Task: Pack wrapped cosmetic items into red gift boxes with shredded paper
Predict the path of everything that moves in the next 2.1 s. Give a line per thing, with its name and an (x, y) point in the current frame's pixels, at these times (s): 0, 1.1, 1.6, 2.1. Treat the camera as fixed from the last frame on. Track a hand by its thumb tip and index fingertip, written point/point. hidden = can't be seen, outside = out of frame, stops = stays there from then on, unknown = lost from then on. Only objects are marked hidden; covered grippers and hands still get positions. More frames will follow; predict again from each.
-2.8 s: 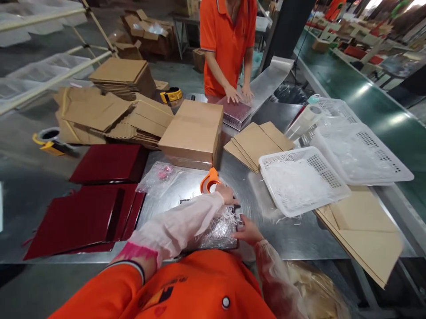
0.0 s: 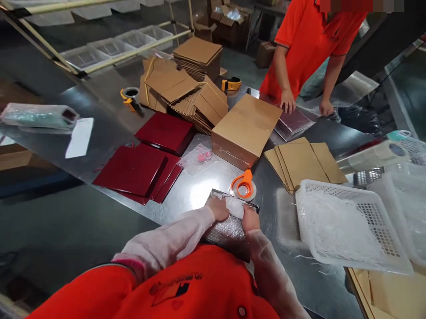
left hand: (229, 208)/(224, 199) (235, 211)/(236, 200) (215, 219)/(215, 216) unknown
right hand: (247, 211)/(242, 206) (254, 245)/(245, 240) (251, 248)/(249, 247) (244, 226)/(240, 227)

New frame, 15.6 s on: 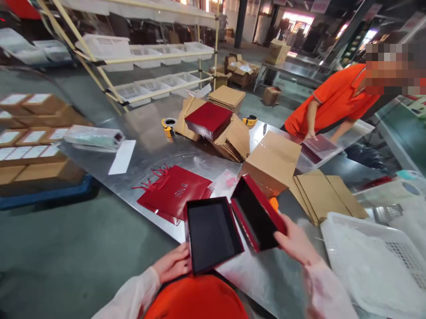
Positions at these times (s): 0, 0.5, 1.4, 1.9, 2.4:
red gift box base with black interior: (213, 233) (221, 228) stops
red gift box lid: (256, 213) (183, 194) (186, 162) stops
stack of red paper gift bags: (176, 192) (176, 192) (184, 198) (184, 202) (182, 190)
left hand: (192, 253)/(198, 247) (172, 205)/(173, 200) (174, 196)/(162, 193) (171, 199)/(157, 195) (163, 181)/(166, 181)
right hand: (274, 232)/(269, 216) (214, 209)/(215, 192) (210, 219)/(211, 209) unknown

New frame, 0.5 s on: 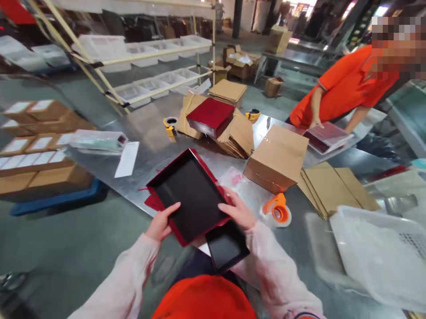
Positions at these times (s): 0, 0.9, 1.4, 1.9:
red gift box lid: (188, 195) (190, 162) stops
stack of red paper gift bags: (154, 197) (189, 198) (189, 202) (185, 187)
left hand: (179, 207)/(180, 202) (179, 197)/(168, 194) (177, 200)/(163, 197) (168, 184)/(171, 183)
right hand: (221, 211)/(221, 193) (217, 220)/(218, 209) unknown

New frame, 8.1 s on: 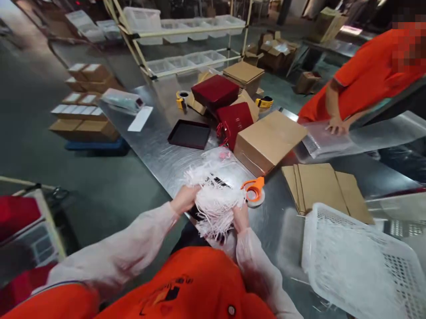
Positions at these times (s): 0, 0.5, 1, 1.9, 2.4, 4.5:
wrapped green cosmetic item: (122, 100) (122, 100) (122, 100) (122, 100) (122, 100) (118, 87)
left hand: (215, 180)/(214, 180) (206, 203)/(211, 199) (210, 193)/(215, 191) (195, 215)/(195, 219) (206, 217)/(209, 222) (138, 90)/(132, 90)
right hand: (230, 200)/(231, 189) (226, 212)/(228, 202) (225, 215)/(226, 209) (219, 227)/(216, 232) (228, 210)/(228, 210) unknown

